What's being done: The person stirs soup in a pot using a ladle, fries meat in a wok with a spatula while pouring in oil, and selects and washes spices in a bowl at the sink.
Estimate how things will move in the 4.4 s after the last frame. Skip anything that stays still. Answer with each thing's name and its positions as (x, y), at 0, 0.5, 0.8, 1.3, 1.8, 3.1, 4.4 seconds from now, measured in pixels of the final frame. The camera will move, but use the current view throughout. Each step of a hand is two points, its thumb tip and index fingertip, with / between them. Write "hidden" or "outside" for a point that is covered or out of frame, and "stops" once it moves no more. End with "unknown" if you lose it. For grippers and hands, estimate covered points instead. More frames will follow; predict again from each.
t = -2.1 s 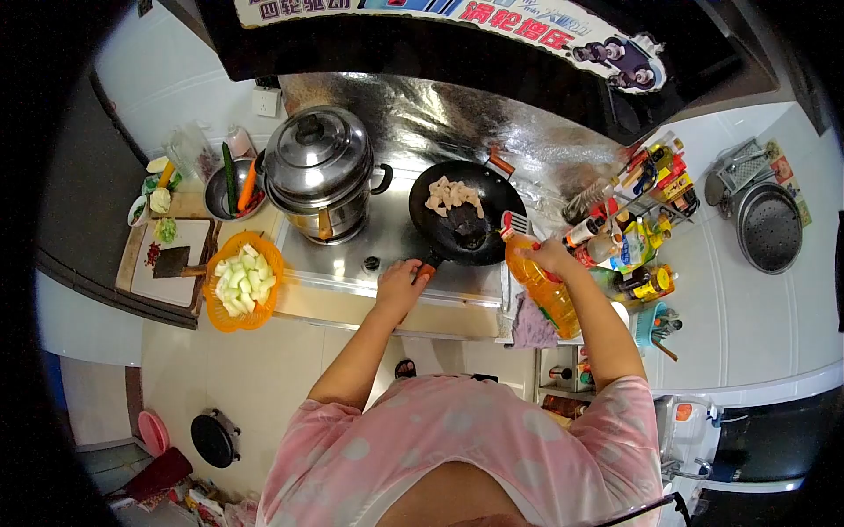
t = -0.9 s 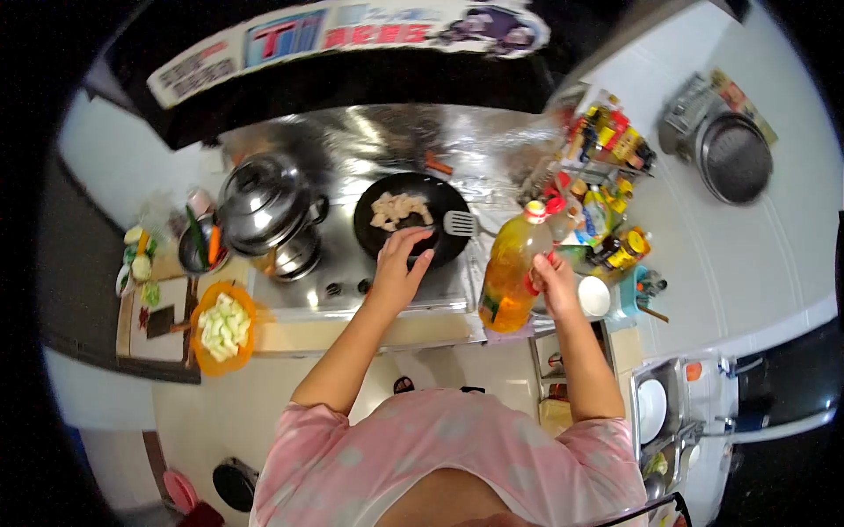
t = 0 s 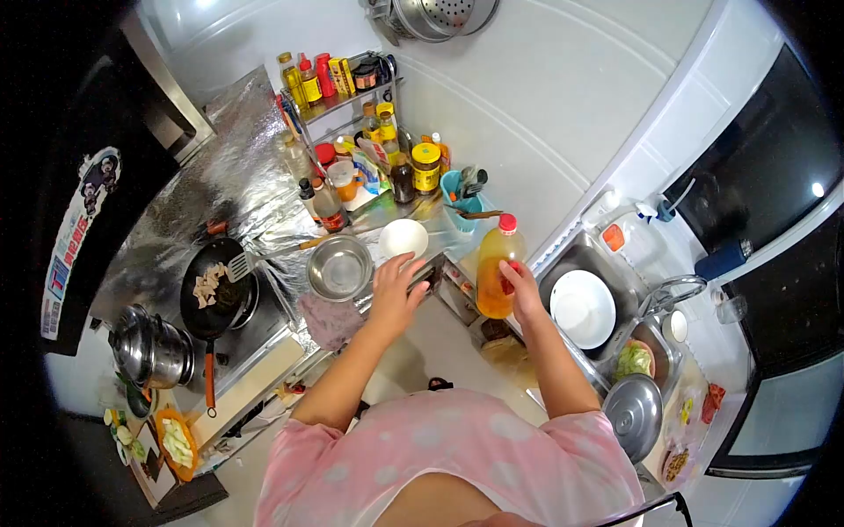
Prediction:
large cooking oil bottle with red cap: (498, 267) (507, 245) (504, 245) (472, 251) stops
orange spice container: (344, 184) (344, 184) (344, 184) (344, 184) (342, 184) (319, 188) (221, 340)
translucent white container lid: (342, 173) (342, 173) (342, 173) (342, 173) (337, 170) (312, 161) (154, 324)
left hand: (426, 287)/(423, 261) (423, 288)/(418, 272) (407, 286)/(403, 271) (327, 265)/(324, 251) (298, 248)/(292, 239) (287, 218)/(293, 221) (190, 359)/(204, 339)
right hand: (502, 263)/(500, 266) (506, 252)/(508, 244) (512, 255)/(523, 248) (386, 229)/(395, 208) (345, 193)/(332, 165) (338, 183)/(306, 164) (204, 345)/(206, 336)

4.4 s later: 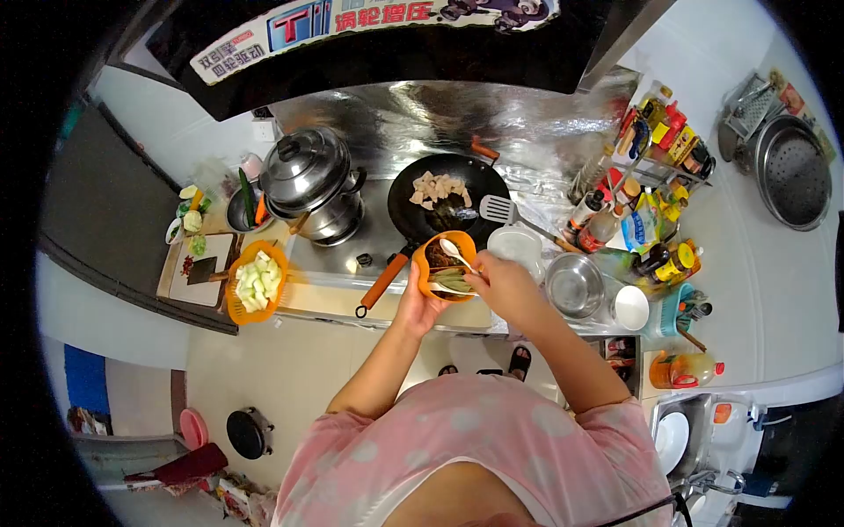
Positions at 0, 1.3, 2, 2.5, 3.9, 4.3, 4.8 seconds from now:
orange spice container: (447, 265) (465, 272) (461, 265) (460, 262) (451, 268) (462, 280) (466, 297)
small white spoon: (455, 253) (475, 253) (472, 242) (473, 239) (458, 247) (464, 254) (472, 263)
left hand: (413, 261)/(443, 255) (430, 264)/(458, 261) (426, 256)/(454, 252) (425, 257)/(452, 252) (418, 261)/(452, 257) (431, 270)/(462, 269) (438, 286)/(466, 288)
right hand: (474, 277)/(480, 269) (488, 250)/(486, 248) (492, 238)/(484, 238) (495, 235)/(487, 234) (477, 261)/(472, 252) (471, 271)/(467, 269) (474, 289)/(473, 286)

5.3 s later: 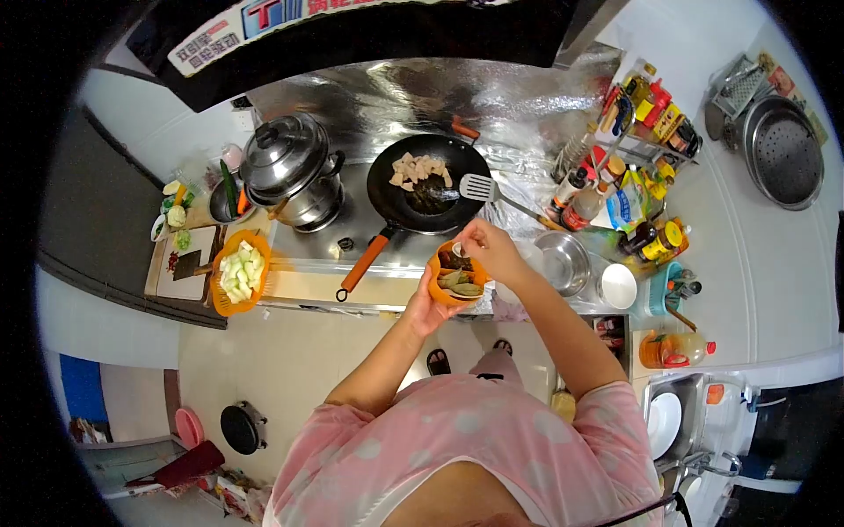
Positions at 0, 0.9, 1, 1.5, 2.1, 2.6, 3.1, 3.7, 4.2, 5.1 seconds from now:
orange spice container: (458, 273) (478, 290) stops
translucent white container lid: (526, 257) (528, 282) stops
small white spoon: (459, 249) (480, 286) stops
dark star anise pieces: hidden hidden hidden hidden (542, 267) (505, 244) (474, 229) hidden hidden hidden
left hand: (428, 263)/(459, 262) (453, 285)/(479, 281) (459, 287)/(482, 287) (451, 297)/(445, 291) (525, 273)/(526, 256) (454, 208)/(459, 198) (474, 235)/(473, 226) (451, 205)/(451, 197) (458, 252)/(460, 243) (465, 303)/(467, 295)
right hand: (464, 243)/(464, 241) (535, 273)/(537, 278) (534, 276)/(537, 282) (533, 265)/(540, 267) (560, 234)/(522, 234) (524, 213)/(489, 213) (490, 216)/(473, 221) (479, 223)/(483, 222) (493, 281)/(490, 279) (487, 296)/(484, 291)

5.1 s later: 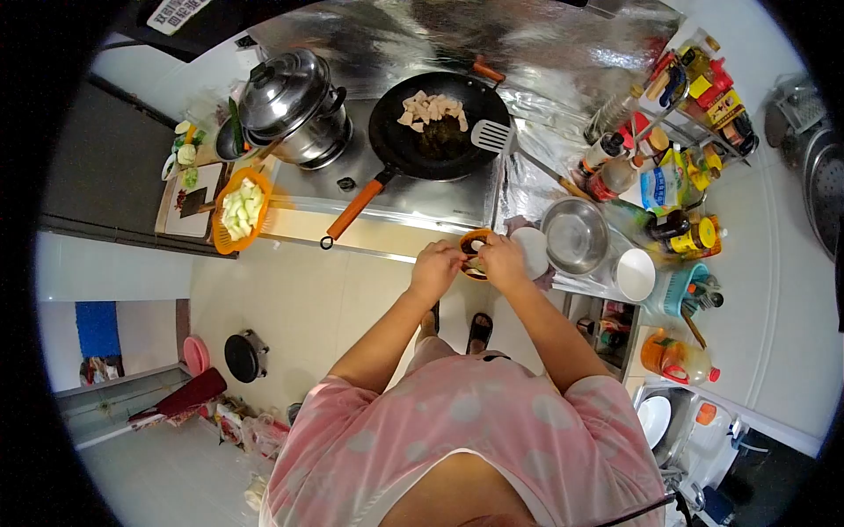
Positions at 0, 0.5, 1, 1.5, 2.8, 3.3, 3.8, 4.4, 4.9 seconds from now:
left hand: (458, 265)/(462, 256) (458, 258)/(465, 250) (450, 265)/(455, 258) (445, 265)/(451, 257) (477, 260)/(478, 253) (479, 265)/(476, 262) (473, 251)/(475, 248) (470, 248)/(474, 245) (464, 237)/(482, 244)
right hand: (485, 259)/(484, 253) (486, 257)/(489, 258) (469, 260)/(467, 255) (477, 258)/(481, 254) (486, 262)/(489, 257) (489, 269)/(493, 268) (489, 259)/(488, 259) (478, 257)/(483, 250) (476, 254)/(477, 244)

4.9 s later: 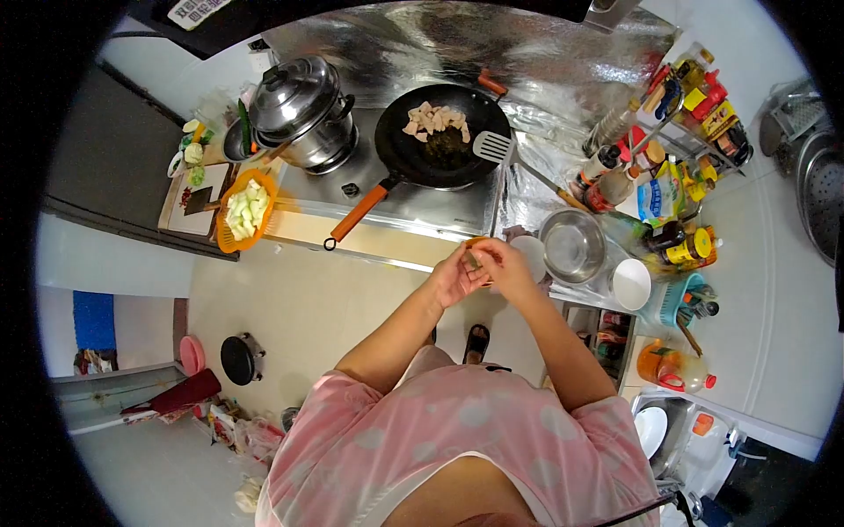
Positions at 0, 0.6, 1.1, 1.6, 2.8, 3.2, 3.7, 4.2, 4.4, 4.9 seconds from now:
orange spice container: (476, 256) (476, 256) (476, 256) (478, 256) (637, 205) (636, 194) stops
translucent white container lid: (527, 257) (524, 262) (480, 257) (480, 252) (642, 199) (642, 187) stops
dried bay leaves: (472, 261) hidden hidden hidden (560, 224) (565, 218) (594, 234) (623, 380) (629, 415) (662, 458)
left hand: (464, 243)/(481, 250) (453, 257)/(451, 262) (456, 257)/(461, 267) (448, 239)/(457, 250) (558, 226)/(560, 220) (564, 221)/(565, 218) (589, 237)/(591, 236) (636, 377)/(633, 380) (640, 414)/(642, 418) (661, 459)/(659, 461)
right hand: (475, 258)/(477, 248) (524, 267)/(530, 262) (474, 288)/(488, 253) (470, 274)/(484, 242) (628, 209)/(649, 196) (627, 199)/(647, 181) (642, 234)/(668, 210) (625, 413)/(641, 409) (630, 453)/(638, 452) (672, 487)/(676, 491)

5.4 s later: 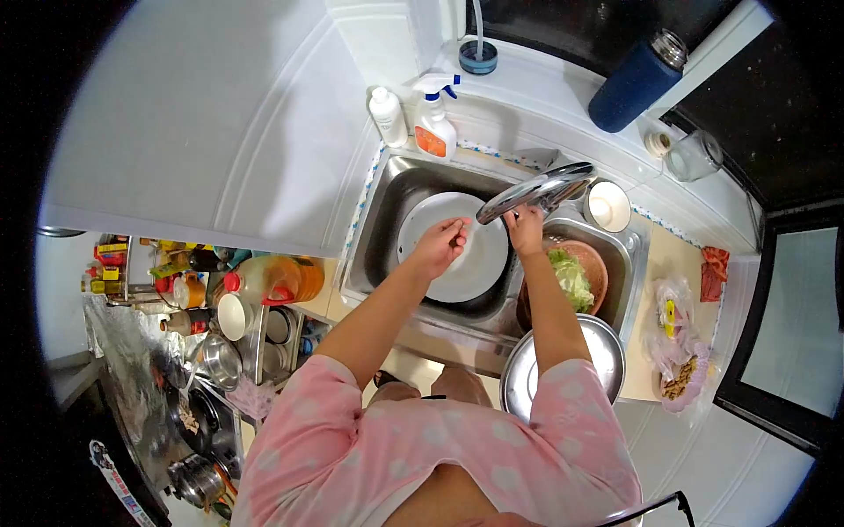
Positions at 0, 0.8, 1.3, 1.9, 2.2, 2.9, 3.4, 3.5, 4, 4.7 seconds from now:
dried bay leaves: hidden hidden (466, 230) (468, 227) (472, 227) (485, 230) (473, 237) (470, 236) (479, 234) (468, 231)
left hand: (458, 222)/(468, 223) (479, 224)/(480, 225) (463, 235)/(466, 235) (461, 231)/(465, 233) (466, 230)/(470, 234) (489, 215)/(502, 211) (469, 212)/(487, 213) (465, 213)/(482, 215) (469, 228)/(477, 226) (467, 232)/(467, 217)
right hand: (501, 207)/(512, 212) (508, 209)/(514, 204) (471, 230)/(471, 229) (475, 225)/(468, 229) (479, 225)/(475, 230) (527, 228)/(521, 237) (479, 231)/(481, 233) (471, 233)/(473, 234) (486, 227)/(483, 226) (502, 222)/(502, 224)

